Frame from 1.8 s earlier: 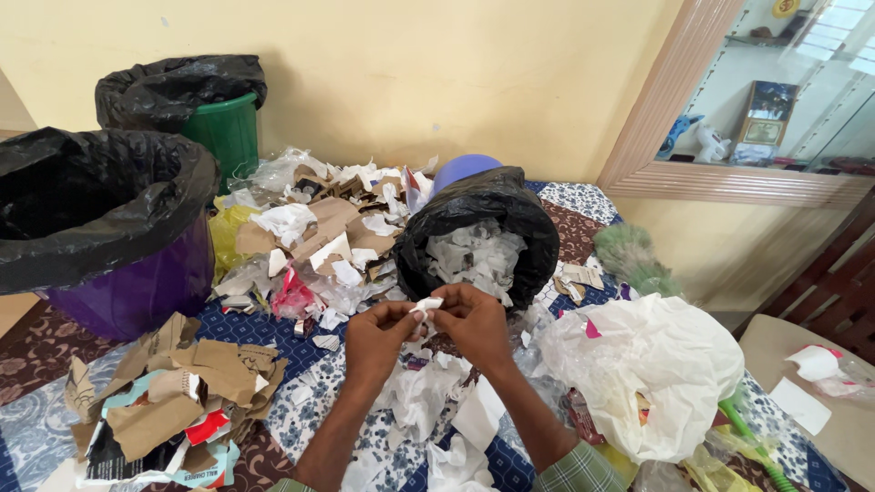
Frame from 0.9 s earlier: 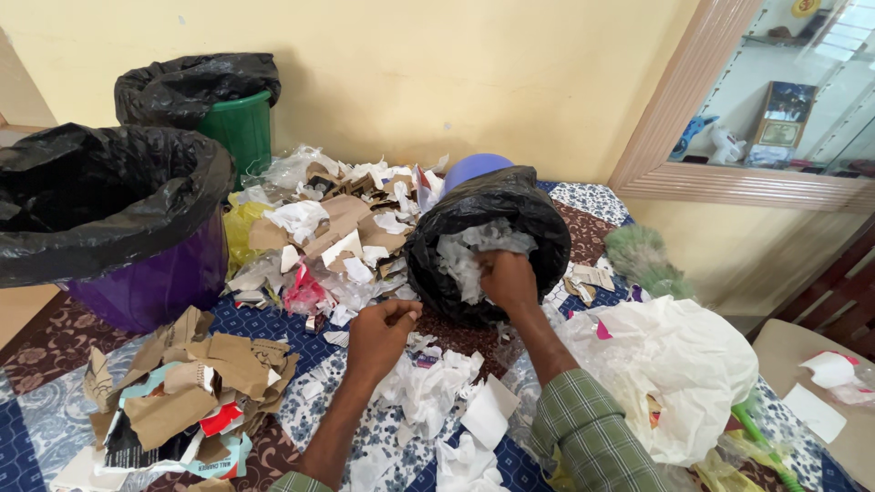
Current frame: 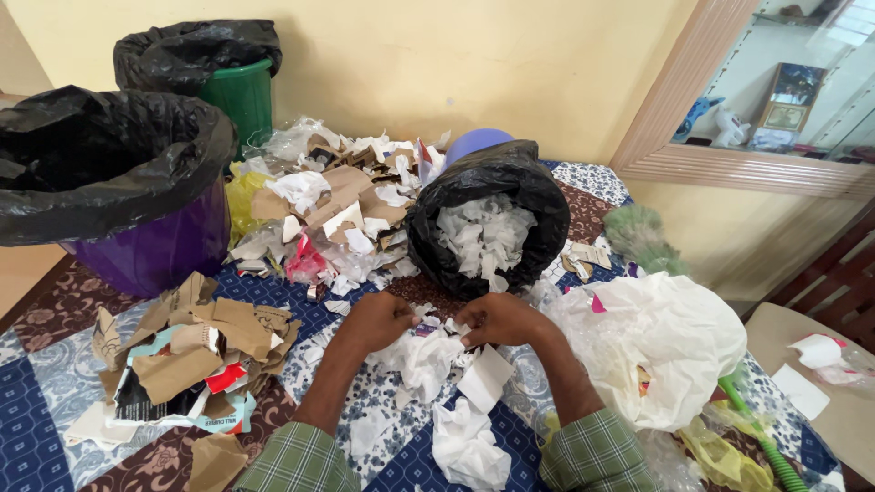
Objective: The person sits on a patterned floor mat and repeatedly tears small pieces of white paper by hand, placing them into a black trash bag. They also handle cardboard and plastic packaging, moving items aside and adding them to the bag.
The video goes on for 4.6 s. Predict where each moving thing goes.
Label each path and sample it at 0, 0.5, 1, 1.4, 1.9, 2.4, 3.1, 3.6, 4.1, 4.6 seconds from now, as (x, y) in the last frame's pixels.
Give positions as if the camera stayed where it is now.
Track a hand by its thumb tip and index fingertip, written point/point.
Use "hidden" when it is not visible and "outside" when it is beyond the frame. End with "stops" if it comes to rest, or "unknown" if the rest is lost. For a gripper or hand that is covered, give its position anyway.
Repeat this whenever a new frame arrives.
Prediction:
large crumpled white tissue: (424, 358) (426, 359) (429, 342) (429, 329) (433, 319) (453, 295) (431, 287) (428, 285) (429, 281) (493, 259)
left hand: (416, 321)/(410, 317) (439, 340)/(426, 325) (426, 316)/(428, 304) (427, 308)/(427, 297) (435, 294)/(436, 282) (436, 310)/(434, 309) (428, 289)/(427, 280) (416, 285)/(418, 268) (422, 285)/(420, 282) (421, 289)/(425, 279)
right hand: (465, 346)/(461, 324) (470, 323)/(467, 315) (468, 307)/(463, 300) (475, 290)/(474, 287) (447, 302)/(449, 290) (474, 275)/(475, 270) (445, 294)/(440, 282) (450, 280)/(452, 279) (432, 290)/(436, 280) (496, 257)/(508, 247)

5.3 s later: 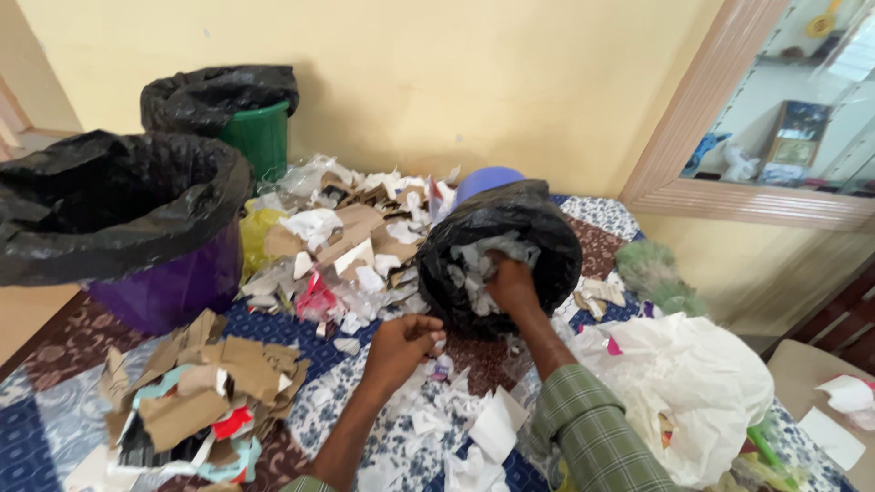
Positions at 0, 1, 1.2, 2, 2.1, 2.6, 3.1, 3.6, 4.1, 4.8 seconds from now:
crumpled white tissue piece: (407, 394) (407, 394) (407, 394) (416, 387) (419, 386) (427, 384) (434, 379) (452, 366) (465, 355) (441, 346)
left hand: (437, 336)/(438, 328) (417, 338)/(416, 329) (417, 341)/(417, 332) (427, 378)/(430, 357) (431, 370)/(431, 349) (431, 360)/(441, 333) (438, 352)/(435, 341) (443, 342)/(441, 332) (443, 358)/(444, 346) (426, 332)/(431, 320)
right hand: (496, 277)/(485, 255) (437, 381)/(424, 338) (437, 392)/(420, 352) (450, 372)/(442, 359) (449, 375)/(442, 359) (448, 362)/(445, 352) (454, 359)/(453, 352) (460, 338)/(459, 330) (470, 330)/(469, 320) (446, 336)/(448, 317)

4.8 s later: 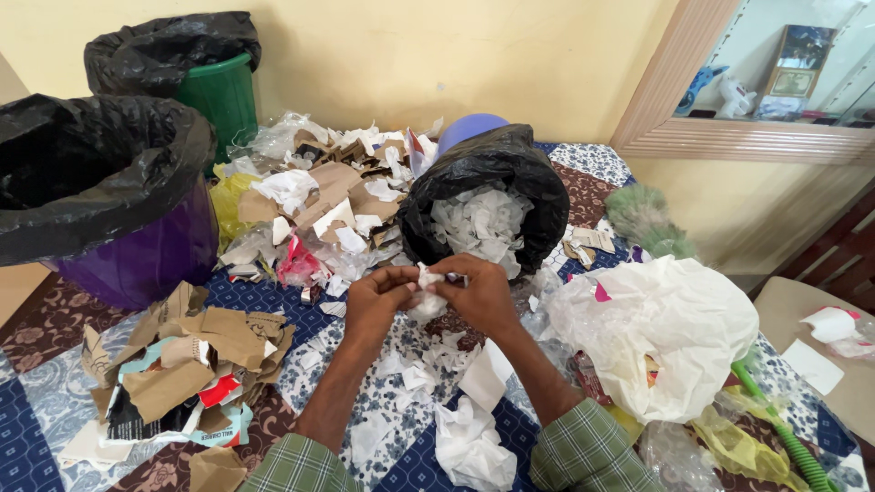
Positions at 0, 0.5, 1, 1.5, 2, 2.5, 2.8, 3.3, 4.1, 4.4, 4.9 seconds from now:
crumpled white tissue piece: (427, 297) (430, 278) (464, 253) hidden hidden hidden hidden hidden hidden hidden hidden
square white paper napkin: (485, 374) (485, 374) (485, 374) (485, 374) (485, 374) (488, 375) (491, 376) (451, 320) (458, 286) (453, 291) (439, 281)
left hand: (412, 285)/(416, 272) (423, 284)/(414, 274) (422, 281)/(429, 273) (418, 285)/(424, 279) (423, 290)/(424, 281) (481, 369)/(484, 361) (478, 390)/(484, 369) (441, 313)/(441, 293) (436, 297)/(427, 283) (443, 294)/(441, 290) (433, 284)/(420, 290)
right hand: (431, 287)/(433, 268) (433, 279)/(435, 260) (470, 256)/(473, 244) (494, 232)/(491, 222) (504, 253)/(504, 247) (529, 305)/(515, 302) (528, 295)/(533, 287) (482, 308)/(479, 297) (480, 271)/(481, 274) (475, 273)/(473, 278) (462, 281)/(470, 267)

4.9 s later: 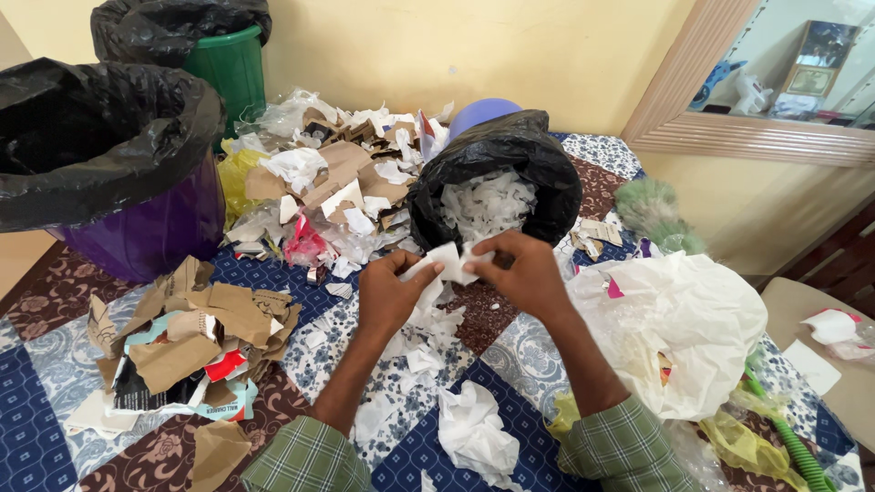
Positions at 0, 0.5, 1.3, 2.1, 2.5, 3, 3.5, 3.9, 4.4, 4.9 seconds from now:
square white paper napkin: (446, 265) (444, 278) (433, 281) hidden hidden hidden hidden hidden hidden hidden
small translucent scrap: (438, 293) (438, 293) (438, 293) (438, 293) (438, 293) (438, 293) (442, 288) (451, 275) (462, 269) hidden
left hand: (439, 268)/(425, 273) (437, 269)/(436, 264) (429, 278)/(426, 272) (429, 278)/(437, 270) (418, 276)/(420, 267) (418, 289)/(407, 276) (420, 322)/(415, 298) (440, 278)/(437, 269) (445, 291)/(455, 281) (440, 285)/(441, 269)
right hand: (469, 266)/(477, 251) (450, 273)/(452, 258) (442, 291)/(436, 272) (510, 227)/(512, 224) (499, 239)/(508, 222) (454, 299)/(458, 281) (466, 288)/(459, 283) (454, 289)/(455, 285) (462, 274)/(464, 269) (599, 247)/(606, 233)

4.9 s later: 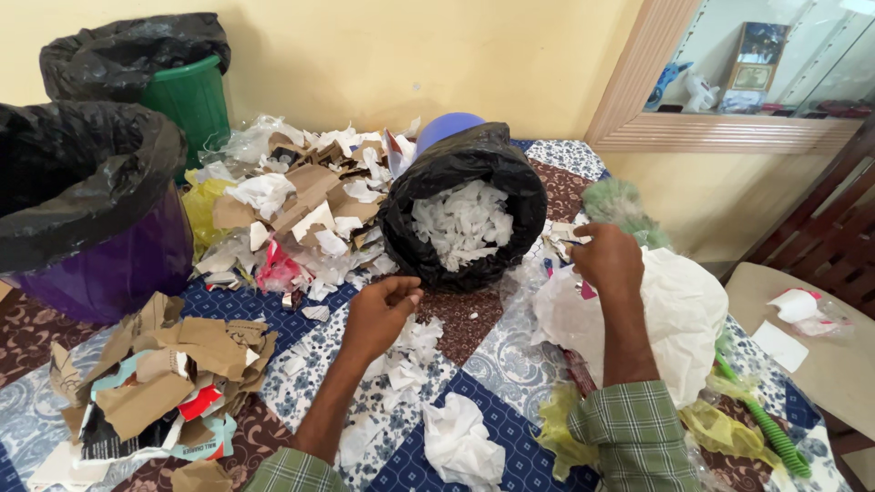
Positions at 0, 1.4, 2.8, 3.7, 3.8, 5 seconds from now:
long ragged white tissue: (417, 339) (413, 338) (425, 296) (426, 285) (425, 285) (415, 275)
left hand: (415, 299)/(415, 282) (391, 320)/(395, 310) (420, 292)/(416, 300) (415, 284)/(414, 286) (421, 293)/(417, 290) (377, 274)/(377, 278)
right hand: (567, 250)/(574, 235) (463, 301)/(473, 286) (432, 279)/(436, 289) (431, 290)/(431, 287) (431, 287)/(431, 290) (453, 263)/(450, 256)

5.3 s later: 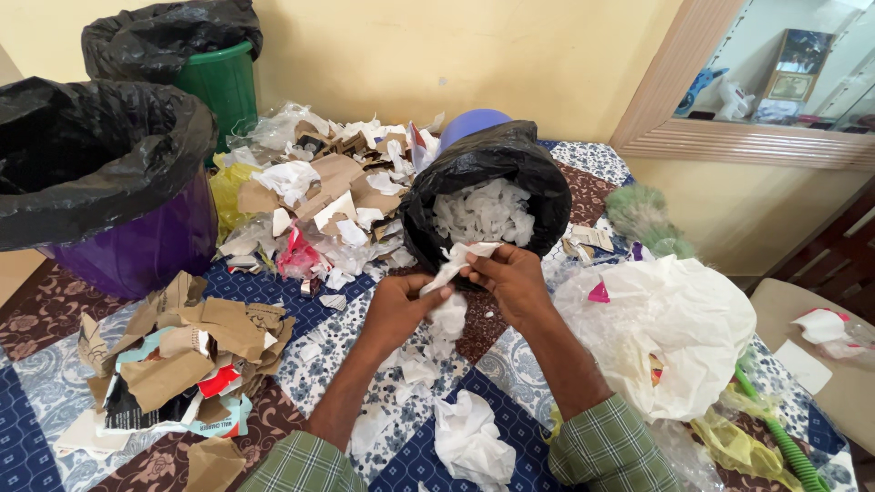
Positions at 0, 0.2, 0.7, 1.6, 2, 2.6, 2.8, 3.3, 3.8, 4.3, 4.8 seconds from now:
long ragged white tissue: (451, 271) (459, 264) (469, 258) (453, 274) (428, 278) (504, 245) hidden hidden hidden hidden hidden
tiny white paper scrap: hidden hidden hidden hidden hidden (442, 331) (442, 331) (442, 331) (443, 330) (452, 305) (436, 295)
left hand: (449, 293)/(450, 291) (441, 284)/(439, 291) (431, 273)/(429, 274) (440, 289)/(438, 276) (418, 278)/(414, 277) (431, 279)/(430, 272) (428, 280)/(427, 273) (426, 329)/(431, 308) (408, 309)/(413, 297) (410, 322)/(423, 316) (427, 295)/(426, 276)
right hand: (474, 257)/(471, 250) (483, 251)/(480, 243) (495, 254)/(490, 244) (454, 275)/(452, 266) (431, 289)/(433, 273) (512, 258)/(510, 232) (513, 258)/(507, 232) (487, 271)/(484, 264) (443, 344)/(434, 329) (460, 312)/(457, 301) (442, 304)/(437, 285)

